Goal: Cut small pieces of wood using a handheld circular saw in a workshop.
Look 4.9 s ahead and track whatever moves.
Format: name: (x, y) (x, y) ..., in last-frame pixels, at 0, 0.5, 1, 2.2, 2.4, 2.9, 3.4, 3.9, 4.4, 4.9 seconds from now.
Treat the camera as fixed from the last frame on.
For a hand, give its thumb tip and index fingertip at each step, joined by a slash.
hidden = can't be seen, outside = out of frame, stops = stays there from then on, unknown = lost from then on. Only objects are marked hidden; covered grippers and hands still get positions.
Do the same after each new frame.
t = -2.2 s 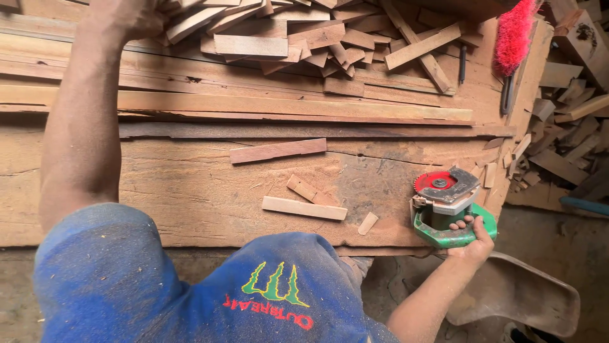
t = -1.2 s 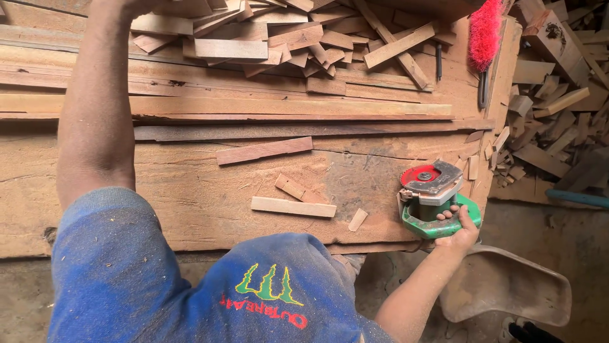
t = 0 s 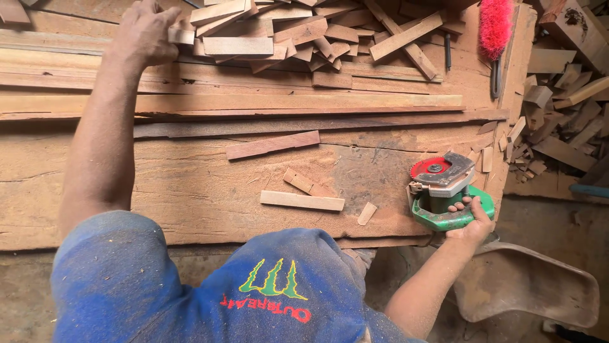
green circular saw with red blade: (447, 191) (450, 189) (442, 189) (442, 186) (440, 186) (432, 186) (432, 183) (429, 182) (429, 181) (434, 179)
pale flat wood slat: (238, 46) (238, 46) (238, 46) (238, 46) (238, 46) (238, 46) (238, 46) (223, 50) (198, 57) (198, 57)
wide tan wood offcut: (177, 34) (133, 34) (51, 32) (51, 32) (51, 32) hidden hidden hidden hidden hidden
cream wood offcut: (224, 20) (224, 20) (221, 18) (123, 33) (79, 40) stops
cream wood offcut: (217, 11) (217, 11) (208, 24) (115, 21) (97, 21) (97, 21) (97, 21) (97, 21) (97, 21) hidden
left hand: (168, 40)/(174, 13) (138, 27)/(121, 2) (210, 37)/(203, 33) (117, 16)/outside (165, 23)/outside (206, 14)/outside (112, 4)/outside (216, 72)/(219, 16) (169, 20)/(163, 18) (145, 15)/(139, 19)
right hand: (478, 196)/(473, 196) (481, 193)/(476, 193) (472, 192)/(468, 192) (472, 190)/(467, 190) (468, 190)/(464, 190) (460, 189)/(457, 189) (461, 186)/(458, 186) (458, 184)/(452, 184) (458, 184)/(454, 184) (463, 181)/(459, 181)

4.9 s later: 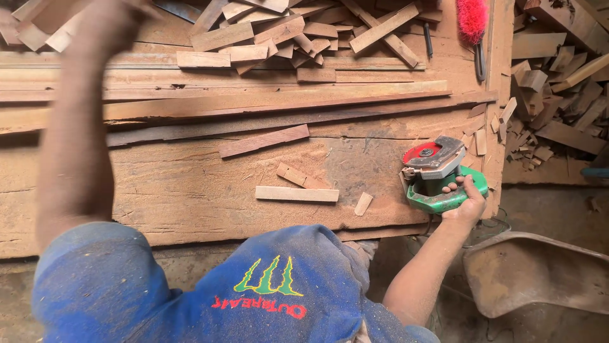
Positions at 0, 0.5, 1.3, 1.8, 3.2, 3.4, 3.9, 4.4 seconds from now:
green circular saw with red blade: (442, 174) (439, 175) (437, 171) (433, 171) (427, 166) (428, 164) (423, 162) (419, 158)
short pale wood slat: hidden hidden hidden hidden (230, 27) (230, 27) (233, 8) (200, 31)
left hand: (151, 24)/(145, 28) (137, 41)/outside (121, 36)/(101, 1) (232, 29)/(216, 3) (226, 74)/(233, 37) (228, 62)/(237, 34) (208, 33)/outside outside
right hand: (472, 175)/(467, 175) (469, 176)/(466, 176) (465, 172)/(461, 173) (463, 171)/(460, 172) (453, 163)/(451, 163) (454, 160)/(451, 162) (451, 159)/(447, 159) (448, 157)/(444, 157)

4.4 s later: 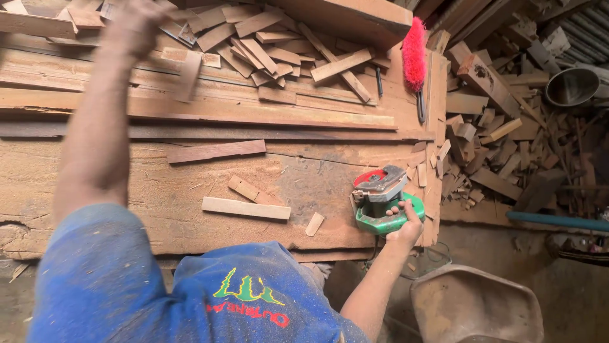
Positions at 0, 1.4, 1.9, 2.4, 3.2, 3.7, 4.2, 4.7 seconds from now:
left hand: (152, 22)/(167, 18) (158, 17)/(141, 8) (210, 34)/(195, 15) (116, 32)/(102, 2) (118, 31)/outside (182, 28)/(183, 10) (169, 46)/(157, 27) outside
right hand: (410, 201)/(407, 201) (410, 202)/(407, 201) (409, 203)/(407, 202) (406, 201)/(404, 203) (408, 209)/(408, 208) (406, 214)/(406, 211) (403, 214)/(403, 213) (407, 208)/(407, 209)

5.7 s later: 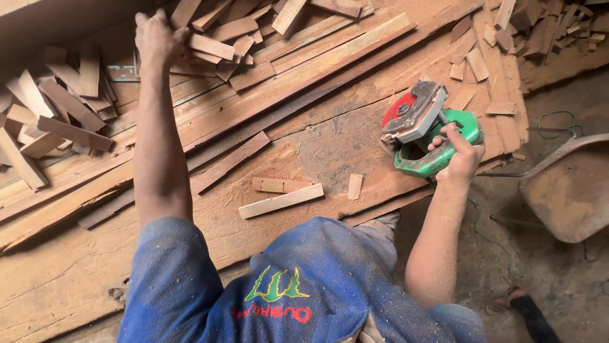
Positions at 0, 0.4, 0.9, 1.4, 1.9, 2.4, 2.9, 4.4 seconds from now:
green circular saw with red blade: (427, 129) (426, 131) (425, 133) (423, 131) (424, 128) (419, 134) stops
pinkish wood slat: (211, 46) (149, 30) hidden hidden hidden hidden hidden hidden
small whitish wood slat: hidden hidden hidden hidden (181, 105) (181, 105) (54, 101) hidden
left hand: (187, 29)/(164, 17) (157, 52)/(156, 52) (159, 68)/(132, 33) (176, 88)/(171, 87) (51, 111)/(41, 108) (145, 105)/(138, 105) (70, 114)/(10, 72) (143, 62)/(126, 36)
right hand: (454, 123)/(456, 121) (450, 125)/(453, 123) (447, 126)/(450, 125) (444, 124)/(447, 121) (445, 122)/(449, 120) (441, 128)/(443, 127) stops

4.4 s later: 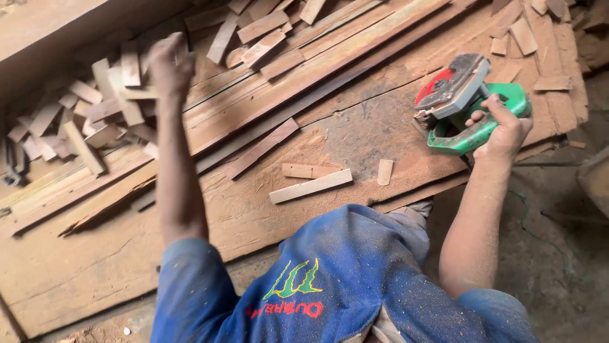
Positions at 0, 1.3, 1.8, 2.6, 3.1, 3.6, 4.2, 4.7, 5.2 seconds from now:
green circular saw with red blade: (466, 104) (460, 95) (460, 101) (449, 99) (446, 101) (447, 102) (455, 102) (446, 98) (457, 98)
narrow yellowish wood strip: hidden hidden hidden hidden hidden (267, 35) (130, 69) (124, 82) (124, 82)
left hand: (191, 56)/(176, 34) (201, 27)/(181, 4) (161, 38)/(139, 16) (186, 22)/(182, 14) (228, 46)/(214, 37) (228, 56)/(225, 36) (144, 70)/(98, 41) (235, 38)/(238, 31) (210, 57)/(194, 31)
right hand: (495, 96)/(498, 95) (486, 88)/(491, 84) (483, 93)/(488, 89) (471, 91)/(475, 88) (467, 91)/(472, 89) (465, 91)/(470, 89) (476, 90)/(483, 88) (468, 89)/(474, 87) (478, 87)/(482, 86)

